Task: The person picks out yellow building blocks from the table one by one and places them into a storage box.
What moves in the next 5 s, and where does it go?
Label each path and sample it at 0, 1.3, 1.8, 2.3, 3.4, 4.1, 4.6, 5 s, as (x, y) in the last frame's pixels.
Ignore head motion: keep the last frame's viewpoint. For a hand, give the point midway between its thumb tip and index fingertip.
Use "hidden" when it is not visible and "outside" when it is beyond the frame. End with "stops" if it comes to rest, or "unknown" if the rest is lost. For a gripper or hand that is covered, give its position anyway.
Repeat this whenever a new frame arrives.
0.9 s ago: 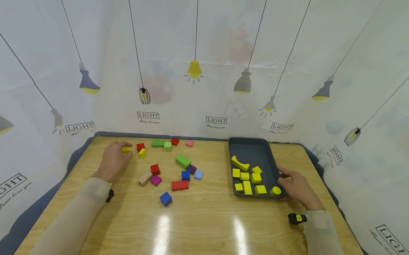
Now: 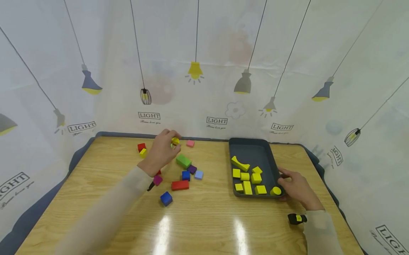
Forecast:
yellow cube block: (175, 141) (242, 158) (244, 155) stops
left hand: (182, 142) (244, 157) (230, 153) (204, 148) (151, 148) stops

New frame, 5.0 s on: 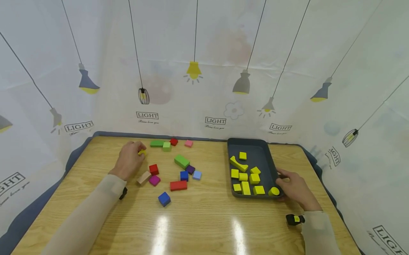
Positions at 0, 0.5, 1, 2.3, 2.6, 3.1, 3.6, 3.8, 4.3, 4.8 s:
small yellow cube block: (141, 152) (144, 149) (150, 148) (202, 144) (212, 145) (225, 149) (232, 149) (237, 151) stops
left hand: (148, 151) (150, 148) (156, 147) (205, 144) (215, 145) (228, 148) (234, 148) (233, 149) (225, 150) (203, 155)

